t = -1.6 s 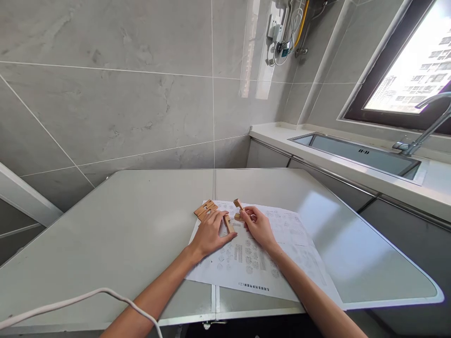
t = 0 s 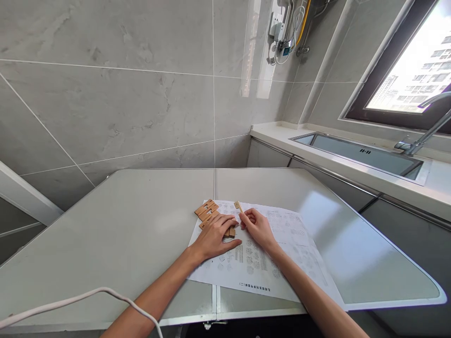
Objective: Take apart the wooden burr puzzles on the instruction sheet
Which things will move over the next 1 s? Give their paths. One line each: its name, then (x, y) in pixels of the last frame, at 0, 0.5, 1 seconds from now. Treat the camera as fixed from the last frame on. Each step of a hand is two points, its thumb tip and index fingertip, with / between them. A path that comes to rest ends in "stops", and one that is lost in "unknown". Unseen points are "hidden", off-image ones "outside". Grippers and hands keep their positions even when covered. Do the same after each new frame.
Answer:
notched wooden puzzle stick: (240, 210) (235, 219) (231, 222)
left hand: (241, 243)/(240, 226) (232, 229)/(232, 223) (230, 236)/(235, 220)
right hand: (240, 213)/(243, 219) (238, 224)/(246, 228) (234, 227)/(242, 234)

